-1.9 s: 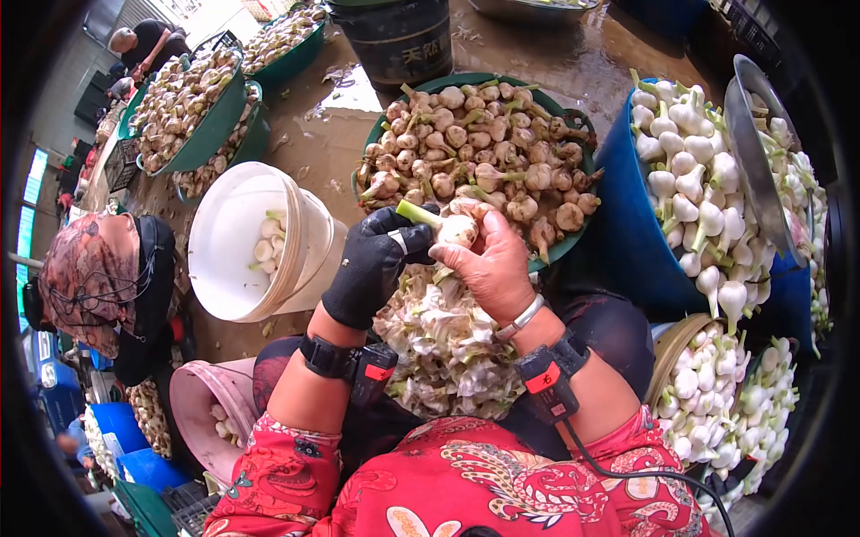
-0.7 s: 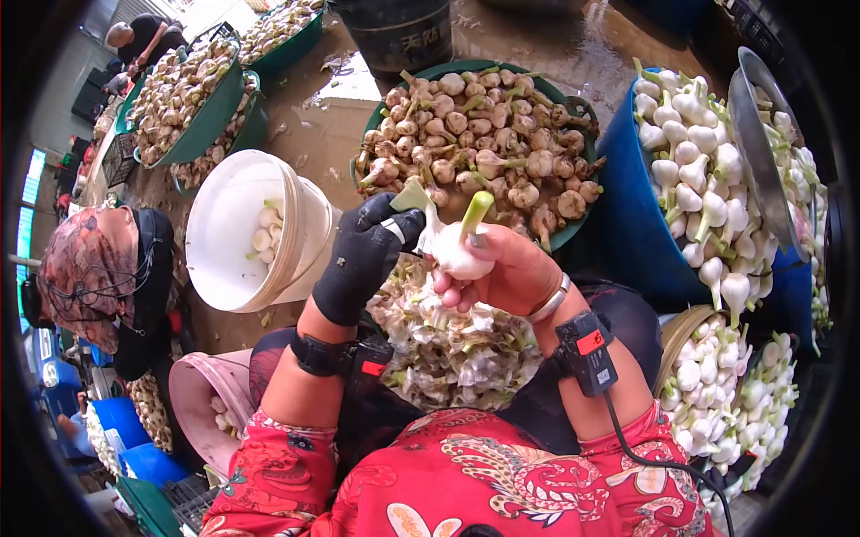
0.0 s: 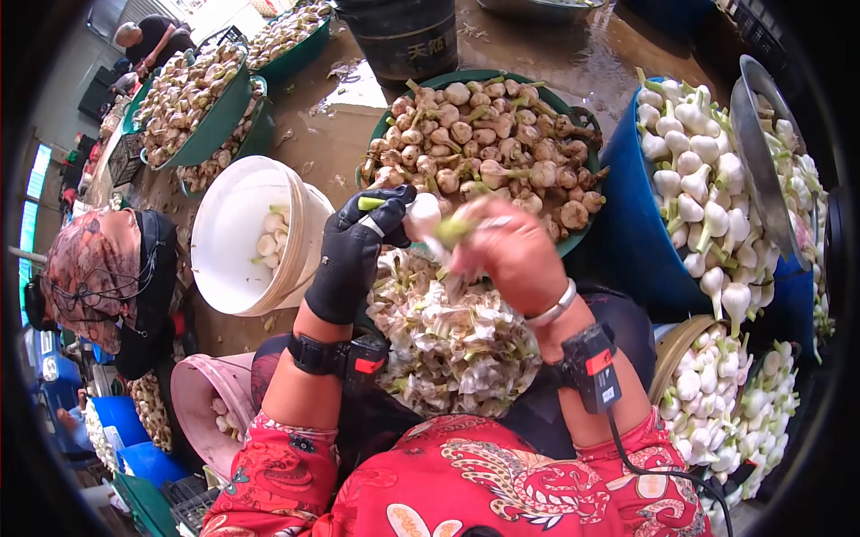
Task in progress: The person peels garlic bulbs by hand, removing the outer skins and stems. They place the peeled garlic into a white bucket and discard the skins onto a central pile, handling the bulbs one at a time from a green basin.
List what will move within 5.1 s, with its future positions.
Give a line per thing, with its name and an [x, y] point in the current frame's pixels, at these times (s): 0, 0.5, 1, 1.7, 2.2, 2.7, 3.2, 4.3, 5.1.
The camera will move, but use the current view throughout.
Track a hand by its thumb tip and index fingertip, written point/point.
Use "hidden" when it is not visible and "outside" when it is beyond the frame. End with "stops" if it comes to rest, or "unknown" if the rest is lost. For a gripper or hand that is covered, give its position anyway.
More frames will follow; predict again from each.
garlic bulb with green stem: hidden hidden hidden hidden hidden [494, 245] [494, 229] [464, 227] [453, 253]
left hand: [390, 209]/[406, 199] [405, 210]/[417, 203] [399, 238]/[352, 164] [456, 298]/[432, 221] [494, 255]/[496, 242] [494, 251]/[489, 241] [425, 223]/[419, 220] [429, 222]/[442, 204] [431, 244]/[444, 226]
right hand: [467, 235]/[455, 227] [424, 296]/[430, 295] [416, 265]/[415, 220] [428, 307]/[425, 291] [592, 168]/[590, 163] [591, 171]/[587, 165] [486, 235]/[496, 202] [460, 234]/[461, 205] [465, 228]/[442, 219]

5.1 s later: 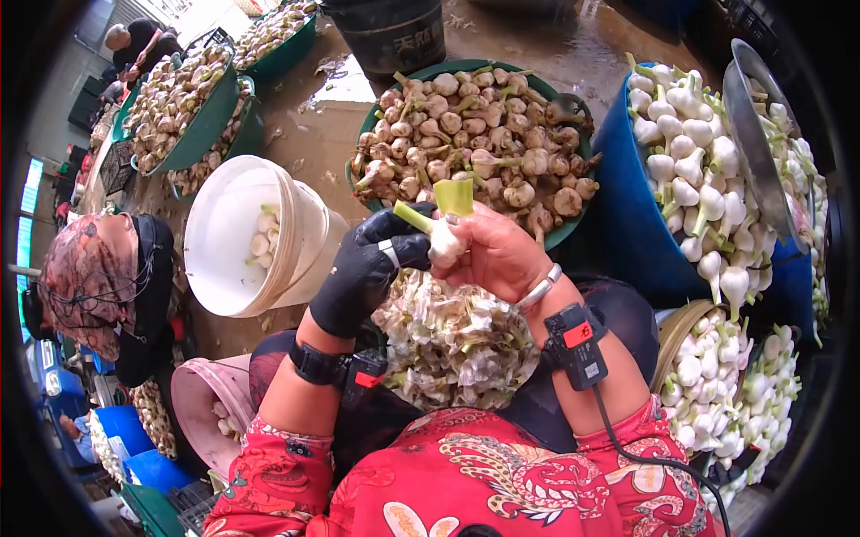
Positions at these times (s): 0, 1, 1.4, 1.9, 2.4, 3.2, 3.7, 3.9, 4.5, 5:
garlic bulb with green stem: [445, 243] [382, 192] hidden hidden hidden hidden hidden hidden hidden hidden
garlic bulb with green stem: hidden [480, 229] [480, 229] [480, 216] [444, 219] [455, 213] [442, 234] [442, 266] [434, 245] [316, 186]
left hand: [422, 235]/[434, 217] [358, 212]/[364, 195] [469, 234]/[471, 218] [468, 208]/[469, 203] [406, 201]/[427, 202] [417, 216]/[428, 213] [412, 232]/[418, 215] [414, 241]/[427, 217] [406, 216]/[422, 205] [292, 196]/[294, 175]
right hand: [455, 218]/[433, 209] [483, 193]/[487, 204] [595, 151]/[587, 148] [540, 163]/[537, 154] [424, 250]/[437, 191] [442, 227]/[452, 187] [457, 222]/[425, 219] [447, 231]/[413, 260] [443, 222]/[432, 219] [463, 320]/[465, 315]

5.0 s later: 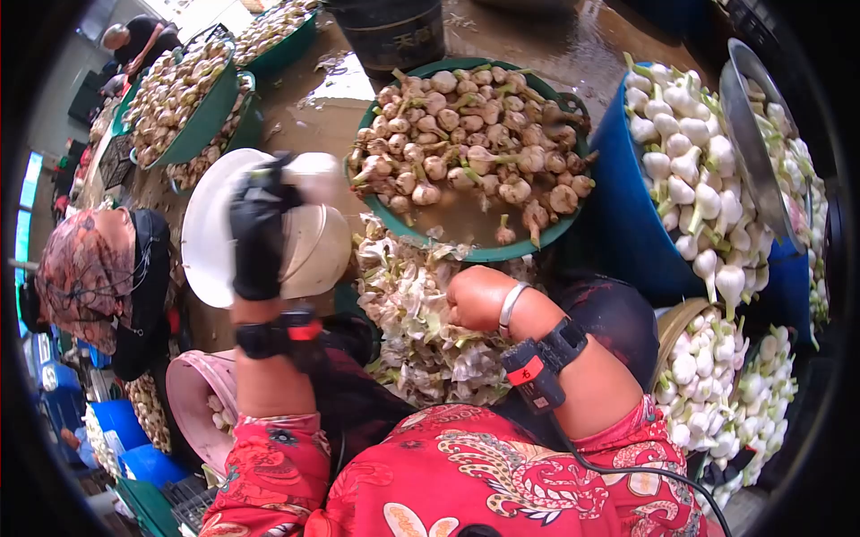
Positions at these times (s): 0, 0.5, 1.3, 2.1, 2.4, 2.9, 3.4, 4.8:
small pinkish garlic bulb: [505, 234] [505, 234] [448, 210] [448, 213] [438, 253] [442, 234] [418, 206] [439, 249]
left hand: [289, 187]/[292, 166] [498, 228]/[485, 213] [417, 200]/[435, 195] [419, 221]/[423, 210] [414, 222]/[424, 202] [412, 218]/[424, 208] [381, 205]/[394, 191] [415, 226]/[431, 225]
right hand: [457, 313]/[459, 308] [589, 149]/[578, 153] [438, 230]/[443, 175] [461, 194]/[444, 210] [438, 224]/[428, 262] [443, 209]/[436, 207] [438, 265]/[428, 247] [460, 231]/[463, 231]

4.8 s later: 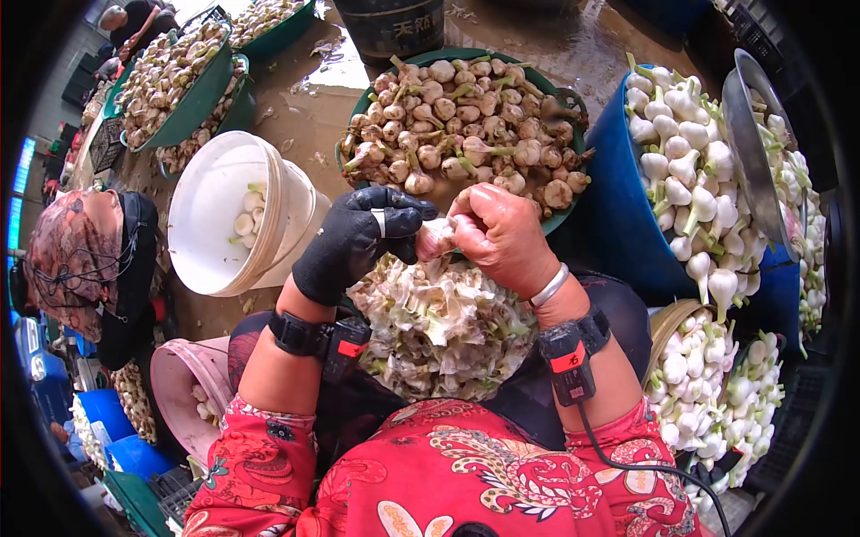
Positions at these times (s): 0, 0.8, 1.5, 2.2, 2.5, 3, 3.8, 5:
tapered garlic bulb: [530, 211] [530, 211] [530, 211] [448, 190] [449, 189] [444, 234] [408, 199] hidden
left hand: [412, 213]/[428, 212] [281, 169]/[279, 143] [511, 227]/[500, 230] [412, 179]/[423, 174] [407, 180]/[419, 182] [406, 217]/[416, 201] [375, 192]/[384, 175] [422, 97]/[428, 80]
right hand: [459, 220]/[461, 220] [455, 283]/[456, 281] [610, 138]/[603, 130] [429, 217]/[447, 156] [439, 208]/[446, 162] [462, 206]/[415, 218] [444, 208]/[446, 205] [460, 243]/[451, 235]

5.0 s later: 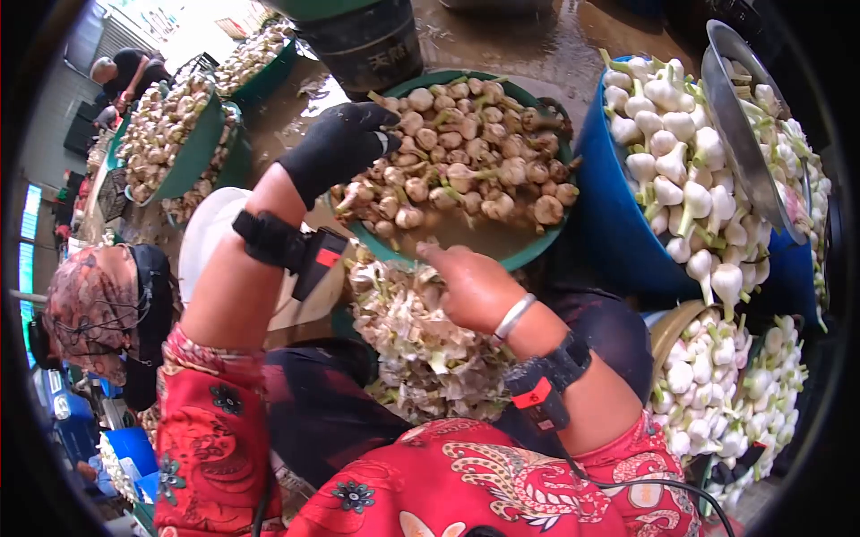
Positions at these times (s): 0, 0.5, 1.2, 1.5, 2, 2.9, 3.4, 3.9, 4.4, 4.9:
left hand: [383, 145]/[387, 126] [356, 250]/[357, 230] [356, 287]/[357, 264] [368, 286]/[368, 267] [376, 289]/[373, 275] [380, 295]/[377, 275] [380, 290]/[376, 279] [381, 297]/[379, 275] [384, 300]/[382, 281] [463, 270]/[459, 249]
right hand: [437, 283]/[429, 275] [453, 258]/[442, 227] [599, 289]/[605, 291] [632, 330]/[631, 338] unknown

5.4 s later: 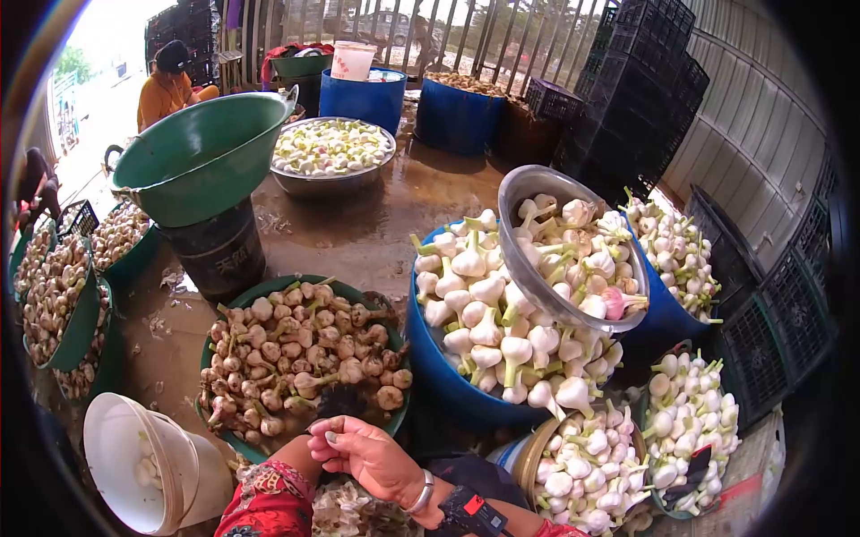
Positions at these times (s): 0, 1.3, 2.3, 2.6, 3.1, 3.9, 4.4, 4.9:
large garlic bulb with green stem: hidden [274, 463] [284, 492] [281, 477] [237, 467] [264, 487] [229, 465] [238, 456]
left hand: [351, 426]/[349, 415] [247, 459]/[255, 449] [257, 472]/[257, 460] [253, 487]/[255, 464] [211, 464]/[214, 448] [255, 483]/[250, 465] [216, 473]/[215, 455] [226, 473]/[222, 458]
right hand: [335, 434]/[318, 429] [267, 482]/[263, 442] [279, 479]/[264, 492] [279, 461]/[264, 461] [300, 529]/[295, 523] [287, 493]/[290, 490] [304, 502]/[307, 498] [273, 477]/[279, 470]

